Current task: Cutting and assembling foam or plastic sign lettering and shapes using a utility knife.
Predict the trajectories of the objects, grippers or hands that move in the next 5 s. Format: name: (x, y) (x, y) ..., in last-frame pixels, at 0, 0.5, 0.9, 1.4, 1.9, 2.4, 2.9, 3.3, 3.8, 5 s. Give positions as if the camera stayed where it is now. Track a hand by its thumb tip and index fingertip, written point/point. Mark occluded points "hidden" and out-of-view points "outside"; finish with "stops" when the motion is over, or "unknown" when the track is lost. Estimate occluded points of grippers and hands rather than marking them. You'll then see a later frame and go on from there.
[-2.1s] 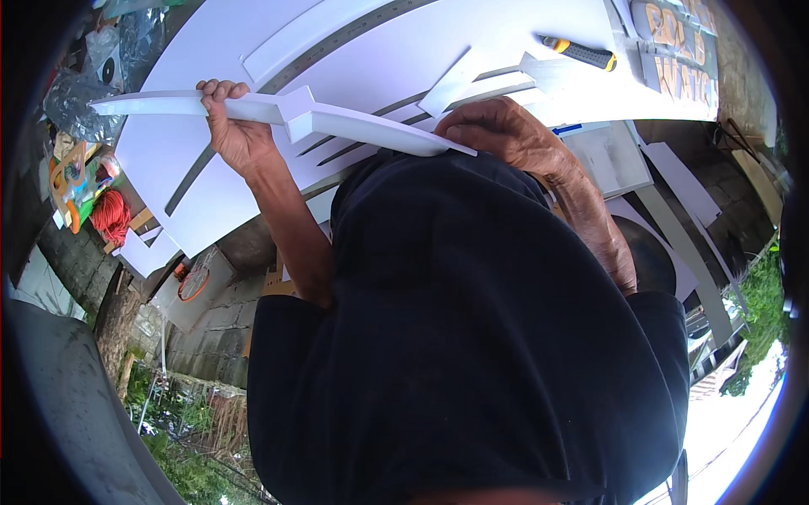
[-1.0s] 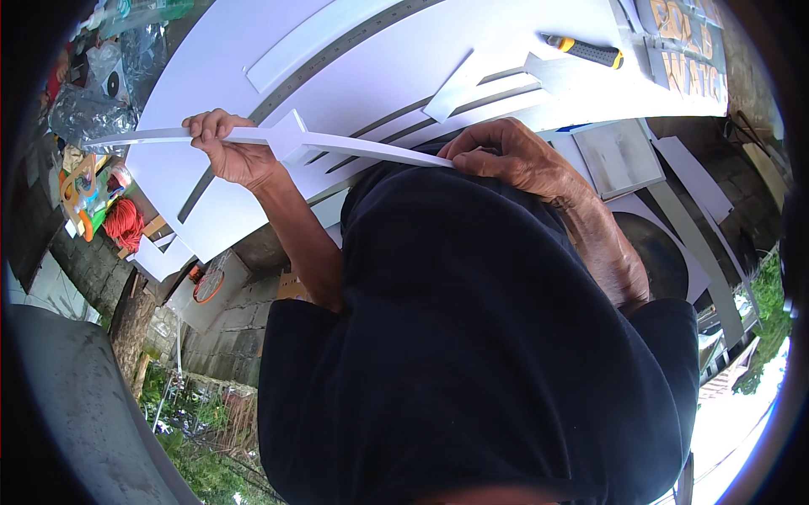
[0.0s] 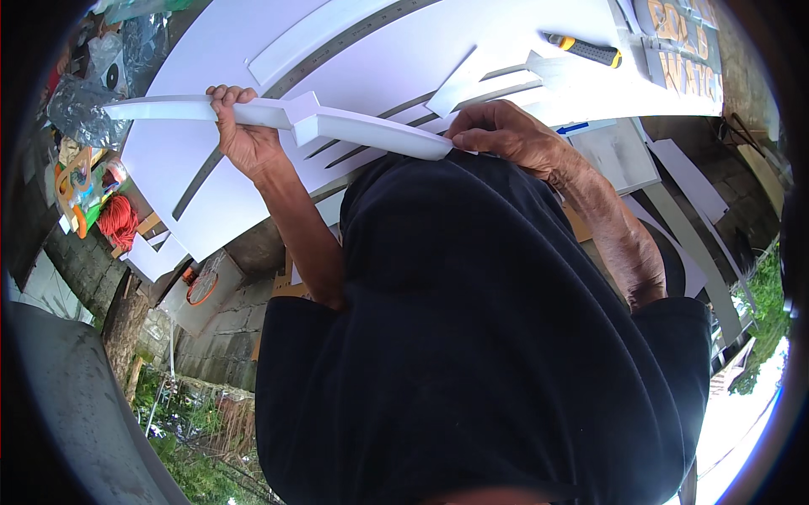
flat white clock-hand cutout: (268, 102) (275, 99) (272, 101) (270, 98) (271, 99) (271, 94) (263, 92) (264, 90) (268, 84) (270, 91)
left hand: (215, 105)/(210, 96) (230, 92)/(229, 92) (227, 93)/(226, 93) (228, 92)/(222, 90) (225, 93)/(221, 90) (227, 91)/(219, 86) (220, 91)/(210, 83) (222, 89)/(210, 80) (227, 85)/(215, 77) (229, 83)/(222, 79)
right hand: (451, 145)/(451, 147) (461, 135)/(453, 129) (461, 136)/(454, 133) (465, 140)/(461, 135) (473, 130)/(465, 131) (439, 111)/(430, 110) (344, 123)/(348, 107) (344, 117)/(348, 104) (351, 103)/(347, 90) (336, 115)/(351, 99)

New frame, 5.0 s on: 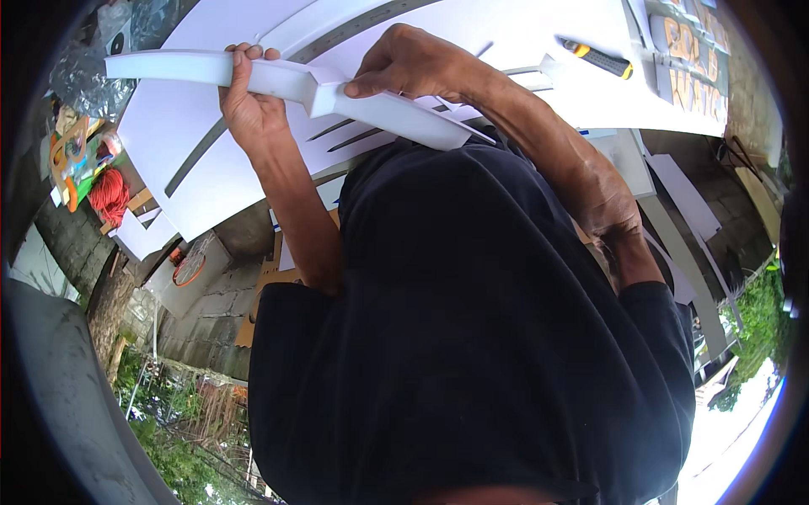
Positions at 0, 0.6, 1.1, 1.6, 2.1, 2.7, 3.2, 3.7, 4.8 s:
flat white clock-hand cutout: (284, 63) (289, 66) (289, 66) (277, 78) (275, 81) (274, 79) (273, 79) (278, 79) (282, 75)
left hand: (243, 52)/(236, 47) (252, 50)/(244, 53) (251, 52)/(243, 55) (228, 70)/(220, 63) (224, 76)/(217, 68) (225, 75)/(220, 65) (229, 74)/(219, 67) (234, 71)/(220, 67) (236, 71)/(220, 65)
right hand: (351, 94)/(366, 80) (345, 94)/(358, 89) (343, 94)/(357, 89) (340, 106)/(356, 93) (338, 106)/(354, 99) (338, 106)/(355, 94) (337, 102)/(354, 92) (447, 101)/(446, 105) (471, 131)/(464, 128)

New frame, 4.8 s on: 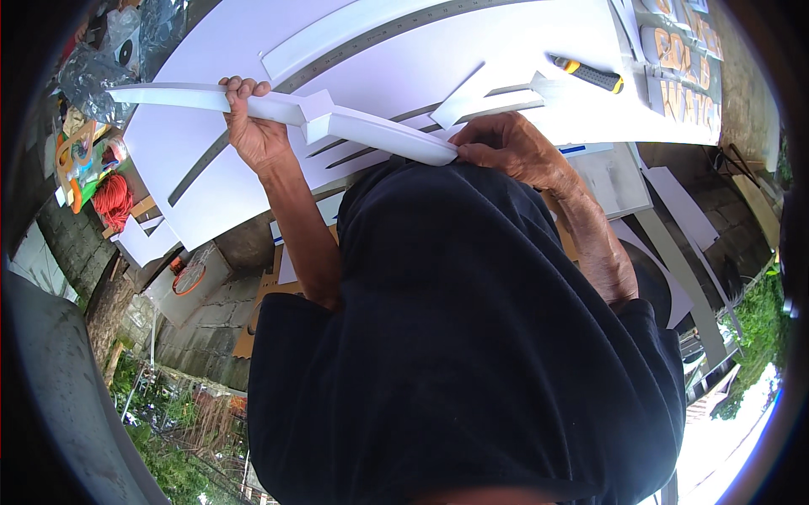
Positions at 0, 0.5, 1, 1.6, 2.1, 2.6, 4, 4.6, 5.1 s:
hollow white clock-hand shape with tan face: (277, 110) (278, 100) (264, 115) (254, 147) (259, 142) (416, 166) stops
flat white clock-hand cutout: (281, 97) (313, 71) (465, 18) (503, 27) (537, 44) (537, 44) (566, 106) (558, 118) (557, 116)
yellow and black utility knife: (589, 74) (589, 74) (589, 74) (589, 74) (584, 73) (618, 93) (602, 127) stops
left hand: (237, 91)/(222, 85) (242, 80)/(237, 77) (249, 91)/(238, 99) (242, 119)/(233, 133) (242, 121)/(231, 144) (548, 84)/(542, 52) (564, 94)/(555, 63) stops
right hand: (460, 150)/(454, 147) (497, 126)/(492, 130) (585, 112)/(585, 108) (597, 106)/(592, 100) (590, 95)/(597, 71) (607, 101)/(610, 81) (599, 134)/(603, 124) (603, 133)/(606, 125) unknown

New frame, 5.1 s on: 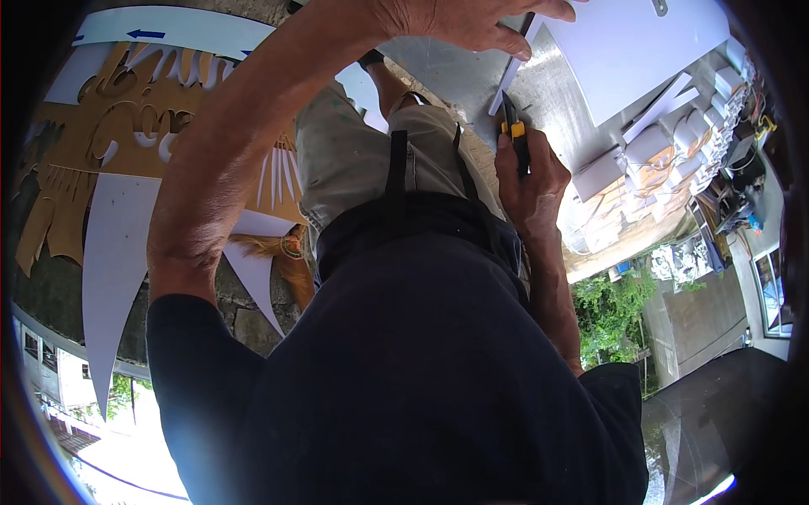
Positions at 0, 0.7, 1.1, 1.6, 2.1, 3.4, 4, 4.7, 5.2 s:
flat white clock-hand cutout: (525, 38) (525, 38) (529, 47) (545, 45) (571, 45) (644, 75) (626, 67) (645, 62) (642, 42)
yellow and black utility knife: (517, 135) (513, 133) (508, 133) (500, 134) (497, 137) (490, 120) (497, 119) (483, 127) (502, 122)
left hand: (531, 49)/(569, 12) (531, 48)/(564, 11) (529, 63)/(576, 6) (519, 69)/(576, 5) (518, 66)/(574, 8) (532, 48)/outside (521, 44)/outside (527, 50)/outside (522, 20)/outside

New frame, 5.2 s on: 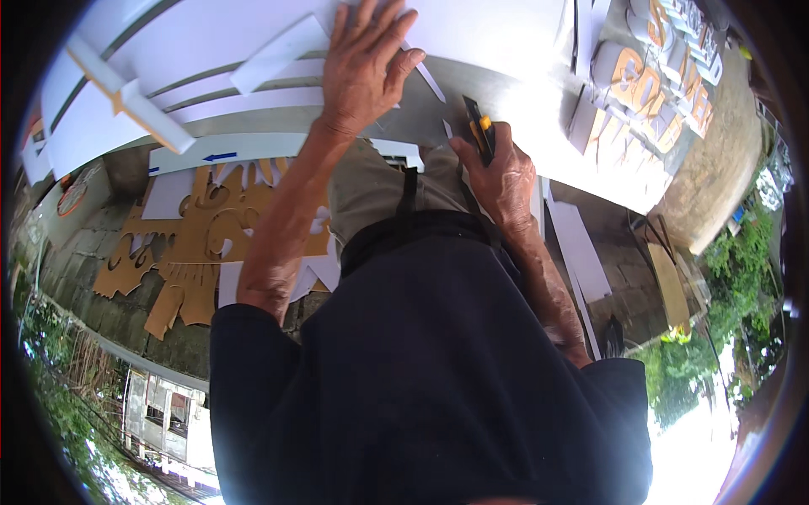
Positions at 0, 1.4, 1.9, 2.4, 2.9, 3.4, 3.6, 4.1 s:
flat white clock-hand cutout: (407, 48) outside outside outside hidden hidden hidden outside
yellow and black utility knife: (483, 130) (418, 9) (407, 93) (421, 129) (470, 167) (496, 51) (506, 46) (528, 57)
left hand: (424, 58)/(413, 17) (135, 36)/(133, 27) outside unknown
right hand: (456, 141)/(487, 137) (406, 22)/(428, 17) (376, 101)/(386, 102) (390, 125)/(392, 123) (444, 151)/(443, 144) (481, 60)/(513, 42) (489, 49)/(519, 28) (357, 68)/(370, 35)

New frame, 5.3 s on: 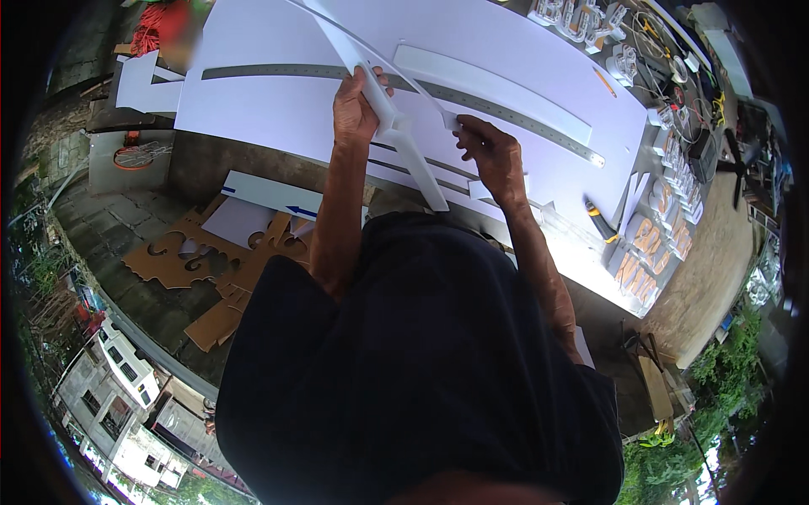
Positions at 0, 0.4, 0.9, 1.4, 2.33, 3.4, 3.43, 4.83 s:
hollow white clock-hand shape with tan face: (374, 92) (395, 93) (406, 90) (410, 85) (411, 91) (379, 79) stops
flat white clock-hand cutout: (412, 82) (419, 70) (414, 85) (418, 82) (421, 88) (384, 74) (385, 73) (392, 70)
left hand: (357, 68)/(365, 65) (368, 67)/(386, 67) (377, 61)/(394, 60) (384, 57)/(398, 54) (386, 60)/(399, 53) (332, 48)/(347, 38) (331, 47)/(346, 38) (364, 39)/(368, 44)
right hand: (462, 135)/(458, 120) (460, 125)/(461, 110) (452, 131)/(450, 117) (449, 126)/(451, 112) (451, 130)/(455, 113) (468, 197)/(481, 173) (468, 197)/(481, 173) (492, 182)/(468, 187)

